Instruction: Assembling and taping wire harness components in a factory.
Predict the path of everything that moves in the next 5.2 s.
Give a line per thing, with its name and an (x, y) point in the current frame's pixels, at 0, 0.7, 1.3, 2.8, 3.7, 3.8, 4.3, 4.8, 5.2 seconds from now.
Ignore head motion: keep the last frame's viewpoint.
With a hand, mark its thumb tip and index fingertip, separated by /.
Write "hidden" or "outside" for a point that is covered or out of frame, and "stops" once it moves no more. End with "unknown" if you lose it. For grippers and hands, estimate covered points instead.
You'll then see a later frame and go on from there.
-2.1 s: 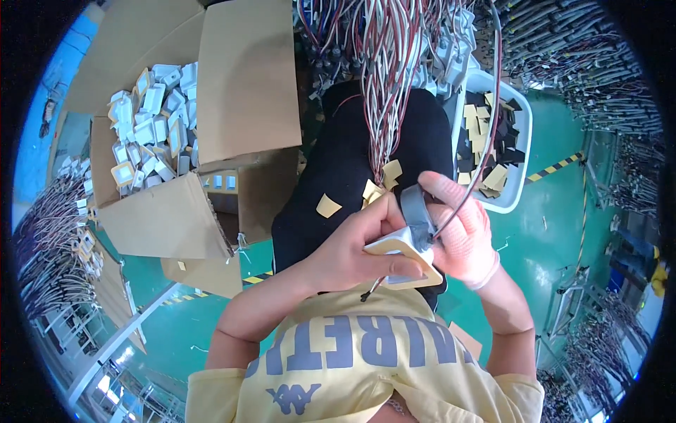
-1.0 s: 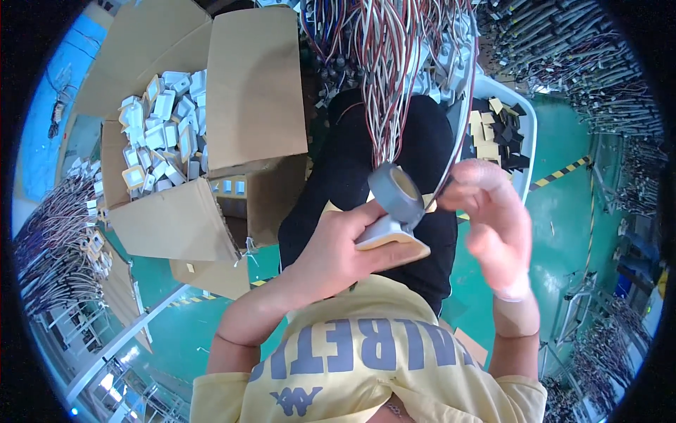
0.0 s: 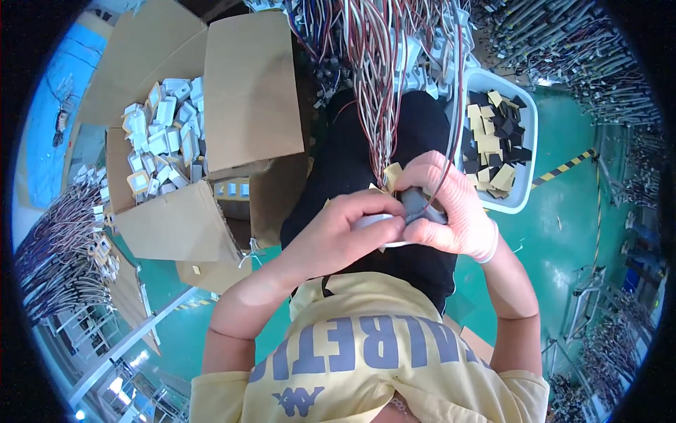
grey tape roll: (420, 205) (411, 191) hidden hidden (492, 147) (499, 144) (419, 225) (435, 234) (448, 241)
white plastic housing with tan rim: (380, 228) (393, 228) (402, 216) (406, 52) stops
red and white wire pair: hidden hidden hidden (402, 104) (456, 145) (461, 157) (453, 171) (485, 153) (461, 226)
left hand: (399, 228)/(405, 229) (415, 226)/(411, 212) (399, 200)/(402, 186) (386, 116)/(379, 98) (408, 198)/(421, 193) (388, 215)/(403, 229) (399, 221)/(399, 223) (231, 115)/(238, 119) (187, 150)/(175, 144)
right hand: (405, 245)/(402, 187) (401, 219)/(393, 168) (442, 211)/(436, 195) (409, 76)/(410, 77) (495, 104)/(475, 115) (502, 113)/(490, 110) (407, 203)/(404, 213) (445, 211)/(445, 220) (424, 294)/(423, 291)

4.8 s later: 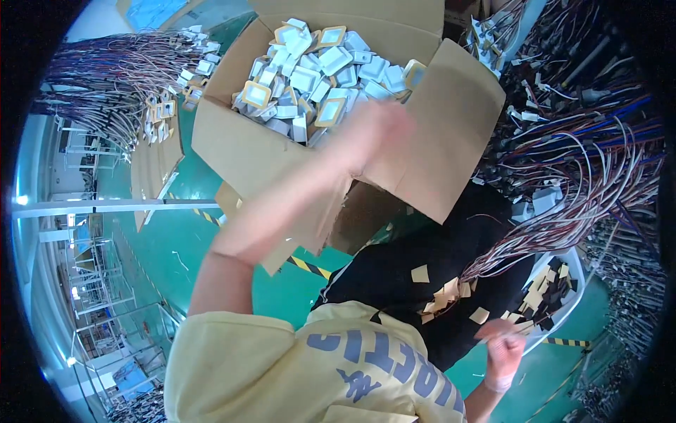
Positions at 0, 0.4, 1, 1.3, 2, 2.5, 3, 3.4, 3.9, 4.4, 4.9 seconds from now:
grey tape roll: (475, 349) (477, 359) (479, 370) (485, 373) hidden hidden hidden hidden hidden hidden hidden
white plastic housing with tan rim: hidden hidden (326, 96) (379, 344) (458, 357) (452, 360) (450, 362) (449, 361) (447, 355) (455, 343) (445, 322)
red and white wire pair: (541, 323) (487, 351) (574, 313) (541, 360) (533, 380) (526, 391) (525, 387) (525, 379) (512, 399) (513, 388) (525, 305)
left hand: (400, 129)/(401, 136) (314, 102)/(306, 87) (323, 83)/(334, 69) (379, 340)/(397, 323) (462, 379)/(473, 349) (457, 372)/(477, 346) (453, 358)/(478, 343) (453, 366)/(479, 346) (448, 358)/(478, 339) (445, 340)/(482, 338) (448, 327)/(469, 311)
right hand: (489, 338)/(484, 342) (429, 378)/(429, 375) (492, 357)/(477, 359) (506, 364)/(491, 355) (486, 365)/(489, 364) (480, 367)/(488, 364) (473, 369)/(480, 366) (478, 367)/(482, 360) (475, 367)/(483, 365) (472, 366)/(479, 362) (464, 337)/(465, 331)

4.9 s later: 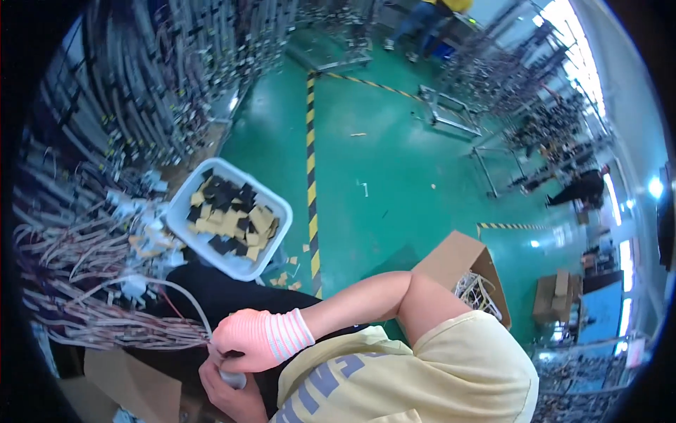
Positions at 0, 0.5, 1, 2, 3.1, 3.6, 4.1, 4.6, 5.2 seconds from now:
grey tape roll: hidden hidden hidden hidden (246, 368) (240, 362) (240, 353) (244, 353) (239, 351)
white plastic housing with tan rim: (232, 375) (238, 357) (247, 361) (221, 326) (175, 330) (174, 317) (174, 308) (175, 310) (177, 313)
red and white wire pair: (190, 299) (183, 294) (173, 307) (186, 304) (205, 344) (208, 335) stops
left hand: (239, 365)/(214, 358) (227, 354)/(216, 332) (232, 356)/(225, 338) (215, 351)/(216, 316) (234, 390)/(216, 377) (231, 379)/(235, 367) (235, 373)/(244, 362) (190, 382)/(201, 337) (240, 372)/(191, 343)
right hand: (230, 363)/(232, 354) (223, 342)/(225, 340) (223, 351)/(227, 347) (232, 340)/(232, 333) (223, 362)/(227, 366) (219, 361)/(223, 361) (220, 356)/(226, 357) (223, 354)/(229, 358) (223, 363)/(223, 361)

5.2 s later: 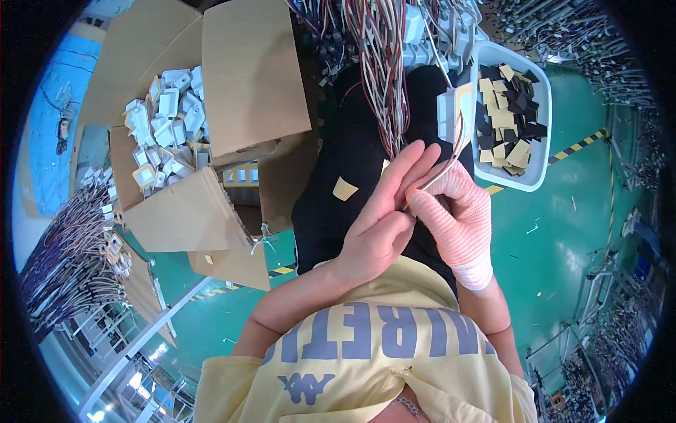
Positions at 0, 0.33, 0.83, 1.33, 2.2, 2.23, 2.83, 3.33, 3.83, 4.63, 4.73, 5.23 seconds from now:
grey tape roll: (450, 220) (452, 217) (456, 211) (455, 212) (471, 193) (483, 187) hidden hidden (515, 192) (487, 187) (481, 196) (464, 195)
white plastic housing with tan rim: (455, 114) (455, 115) (465, 127) (451, 129) (435, 121) (437, 114) (434, 99) (472, 90) (457, 76) (458, 83) (453, 90) (447, 109)
red and white wire pair: (449, 165) (449, 166) (457, 175) (450, 181) (419, 145) (417, 137) (436, 140) (475, 132) (454, 116) (450, 130) (442, 136) (430, 149)
black foam pad: hidden hidden hidden hidden hidden hidden (500, 151) (494, 179) (513, 162) (481, 157) (476, 156) (468, 177)
left hand: (414, 225)/(415, 140) (411, 224)/(414, 139) (383, 231)/(405, 153) (388, 243)/(410, 162) (412, 192)/(414, 200) (407, 181)/(411, 191) (429, 169)/(435, 179) (472, 163)/(476, 164) (452, 132)/(458, 136) (442, 148)/(464, 150) (433, 148)/(457, 148) (422, 174)/(429, 159)
right hand: (414, 199)/(415, 196) (412, 200)/(413, 197) (459, 175)/(446, 184) (458, 175)/(442, 185) (467, 158)/(450, 167) (476, 154)/(461, 160) (495, 151)/(497, 148) (500, 178)/(498, 175) (516, 167)/(506, 168) (477, 178)/(479, 174) (474, 181)/(476, 177) (455, 189)/(454, 188)

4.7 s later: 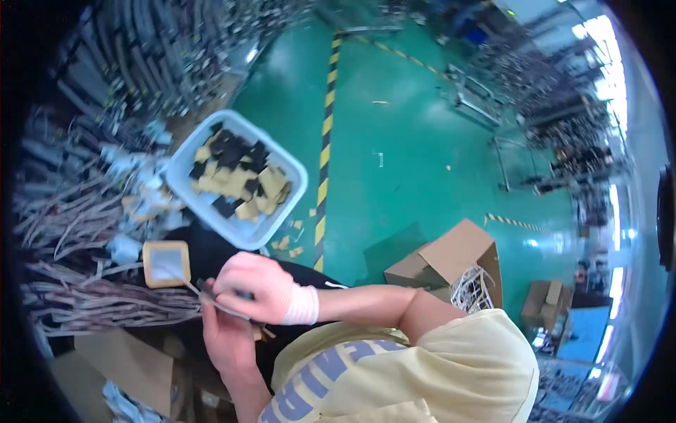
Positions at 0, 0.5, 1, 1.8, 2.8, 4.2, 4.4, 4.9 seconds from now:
grey tape roll: (241, 294) (240, 302) (242, 311) (244, 325) (233, 337) hidden hidden hidden
white plastic housing with tan rim: (166, 263) (176, 278) (173, 281) (167, 303) (174, 296) (199, 299) (237, 320) (274, 361)
red and white wire pair: (195, 290) (202, 305) (193, 312) (202, 325) (205, 322) (233, 320) (192, 310) (226, 337)
black foam pad: (206, 288) (219, 302) (232, 315) (218, 323) (212, 335) (249, 331) (255, 331) (254, 349)
left hand: (201, 303)/(211, 280) (214, 323)/(214, 303) (202, 329)/(208, 310) (212, 344)/(203, 338) (219, 345)/(213, 336) (183, 303)/(174, 281) (222, 327)/(225, 302) (256, 376)/(265, 336)
right hand: (224, 299)/(224, 292) (228, 312)/(232, 307) (245, 309)/(242, 310) (219, 313)/(230, 316) (212, 328)/(222, 328) (254, 334)/(251, 334) (272, 336)/(265, 331) (252, 351)/(251, 348)

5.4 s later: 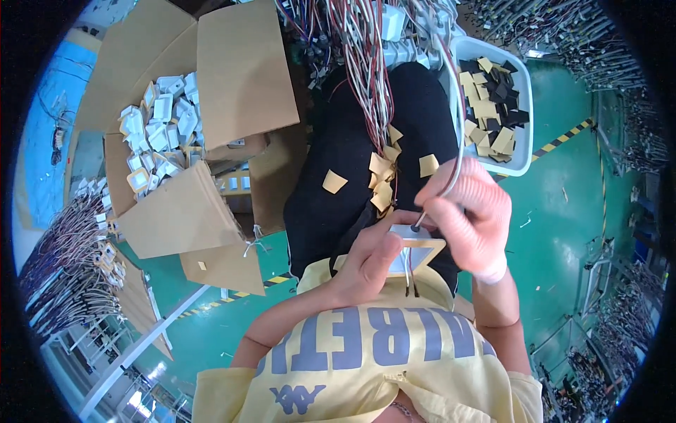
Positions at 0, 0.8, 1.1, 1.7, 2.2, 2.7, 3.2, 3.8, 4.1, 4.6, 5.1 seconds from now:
grey tape roll: hidden hidden hidden hidden (414, 252) (401, 260) (404, 258) (445, 216) (427, 209) (447, 219) (420, 180)
white plastic housing with tan rim: (412, 250) (398, 232) (406, 236) (381, 182) (376, 175) (371, 176) (371, 171) (393, 199) (390, 193) (399, 202) (400, 208)
red and white wire pair: (452, 182) (442, 177) (450, 178) (389, 193) (384, 188) (378, 193) (381, 191) (401, 152) (396, 148) (422, 153) (442, 158)
black foam pad: (415, 227) (411, 220) (409, 217) (370, 143) (364, 138) (358, 158) (360, 155) (392, 178) (383, 178) (404, 185) (415, 194)
left hand: (397, 240)/(422, 223) (406, 242)/(410, 212) (389, 227)/(414, 216) (318, 158)/(389, 150) (309, 152)/(384, 139) (300, 149)/(372, 142) (305, 142)/(372, 139) (431, 224)/(423, 194) (417, 199)/(411, 194) (420, 266)/(394, 148) (419, 229)/(400, 186)
right hand: (439, 204)/(434, 207) (415, 213)/(416, 211) (422, 209)/(420, 213) (419, 219)/(402, 219) (401, 218)/(388, 232) (390, 230)/(387, 243) (399, 225)/(390, 228) (514, 197)/(433, 151) (419, 223)/(427, 195) (425, 215)/(428, 206) (431, 178)/(433, 183)

